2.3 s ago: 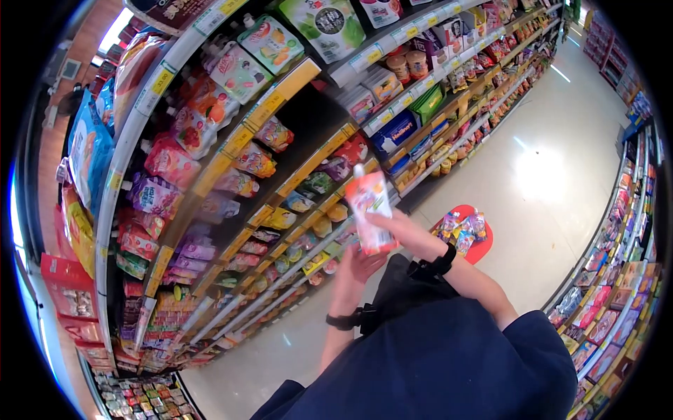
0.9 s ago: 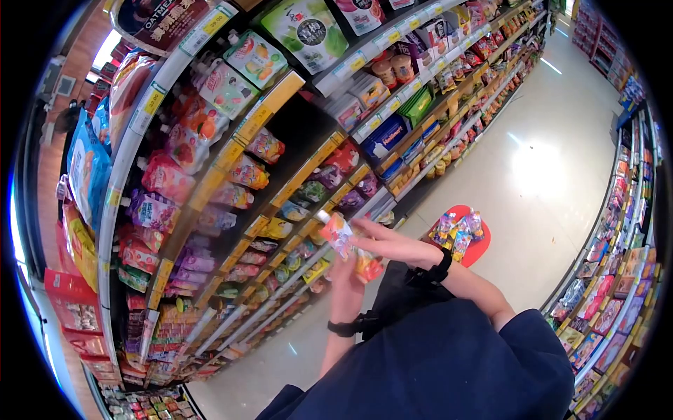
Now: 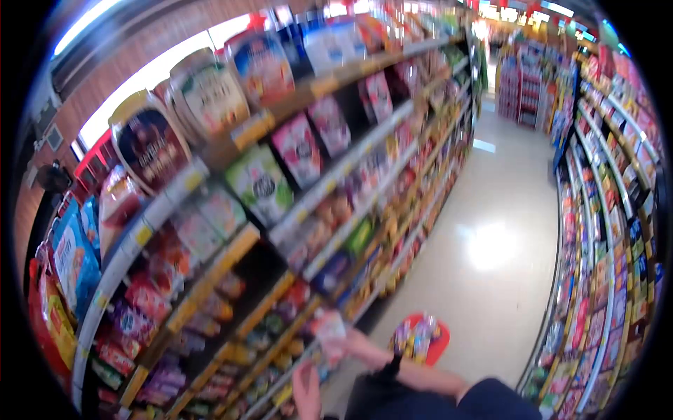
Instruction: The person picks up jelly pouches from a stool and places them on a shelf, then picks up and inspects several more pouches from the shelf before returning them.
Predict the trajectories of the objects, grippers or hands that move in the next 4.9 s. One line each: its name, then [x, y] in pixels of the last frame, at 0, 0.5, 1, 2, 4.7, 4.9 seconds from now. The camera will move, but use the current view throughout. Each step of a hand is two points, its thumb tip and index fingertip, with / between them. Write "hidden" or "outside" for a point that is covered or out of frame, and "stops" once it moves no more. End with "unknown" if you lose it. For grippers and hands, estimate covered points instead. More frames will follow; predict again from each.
red-orange jelly pouch: [330, 335] [325, 331] [319, 326] [316, 345] hidden [235, 291]

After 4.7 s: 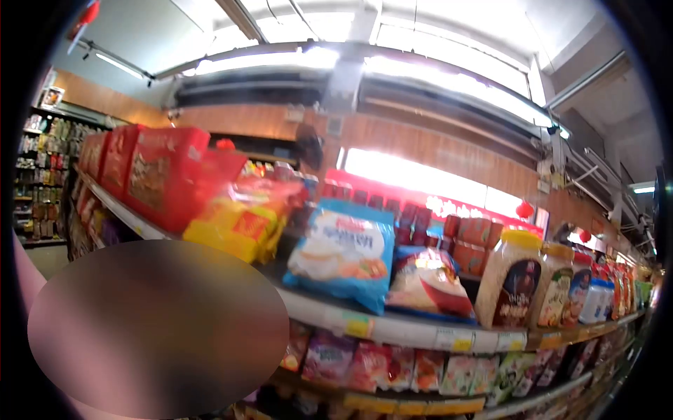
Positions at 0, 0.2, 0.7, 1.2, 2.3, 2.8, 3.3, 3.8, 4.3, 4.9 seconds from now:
left hand: [189, 336]/[181, 311] [195, 341]/[187, 316] [207, 347]/[200, 324] [206, 397]/[198, 375] outside unknown
right hand: outside/[410, 413] outside/[415, 419] outside outside unknown

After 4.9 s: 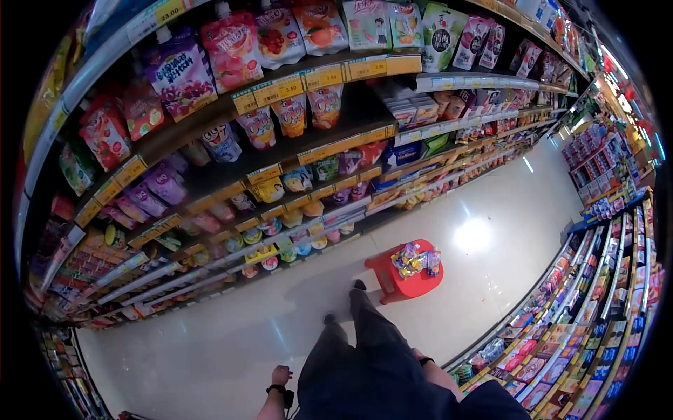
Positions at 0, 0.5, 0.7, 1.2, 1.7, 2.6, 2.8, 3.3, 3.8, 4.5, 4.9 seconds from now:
blue and yellow jelly pouch: [405, 293] [406, 284] [411, 290] [415, 288] [415, 291] [420, 303] [414, 300] [414, 287] [416, 292] stops
left hand: [290, 368]/[291, 371] [291, 322]/[290, 324] [278, 261]/[275, 257] [285, 174]/[265, 152] [284, 179]/[262, 152] [275, 171]/[266, 153] stops
right hand: [405, 352]/[402, 355] [407, 293]/[408, 293] [404, 294]/[405, 300] [414, 290]/[412, 297] [412, 297]/[412, 303] [417, 305]/[416, 313] [414, 303]/[415, 310] [413, 290]/[414, 298] [415, 294]/[415, 303] stops

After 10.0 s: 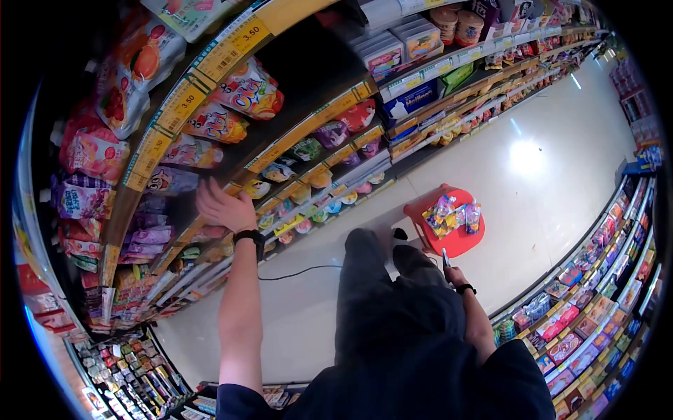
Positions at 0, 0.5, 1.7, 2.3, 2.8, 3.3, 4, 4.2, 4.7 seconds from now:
blue and yellow jelly pouch: [446, 264] [445, 264] [435, 212] [360, 260] [353, 282] [338, 254] [311, 63] [296, 63] [291, 58]
left hand: [237, 190]/[211, 177] [236, 191]/[211, 178] [341, 250]/[341, 235] [372, 276]/[366, 251] [363, 304]/[351, 270] [348, 287]/[340, 261] [320, 246]/[328, 239] [303, 252]/[311, 246] [295, 245]/[301, 242]
right hand: [443, 268]/[444, 275] [444, 266]/[443, 276] [438, 233]/[448, 206] [395, 267]/[392, 240] [368, 265]/[365, 259] [353, 277]/[346, 249] [308, 67]/[323, 57] [287, 52]/[289, 32] [276, 31]/[280, 12]

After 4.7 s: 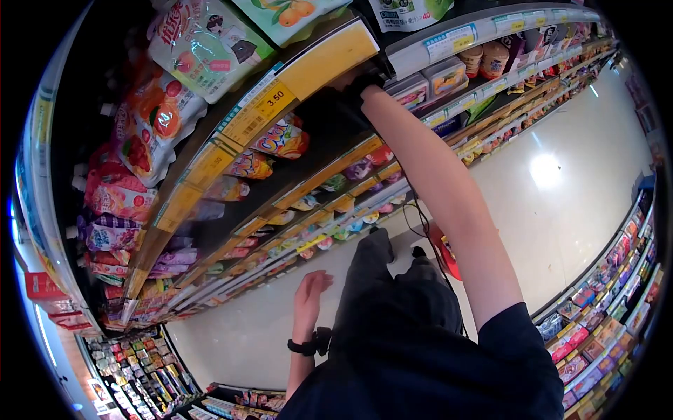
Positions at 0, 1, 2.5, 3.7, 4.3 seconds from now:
blue and yellow jelly pouch: [315, 92] [303, 84] [303, 84] [303, 84] hidden
blue and yellow jelly pouch: hidden hidden [475, 242] [472, 282] hidden
left hand: [318, 277]/[325, 273] [339, 277]/[344, 274] [378, 289]/[376, 289] [391, 274]/[393, 267] unknown
right hand: [299, 65]/[301, 43] [380, 141]/[382, 122] [468, 239]/[470, 249] [466, 281]/[470, 281] [468, 291]/[476, 290]

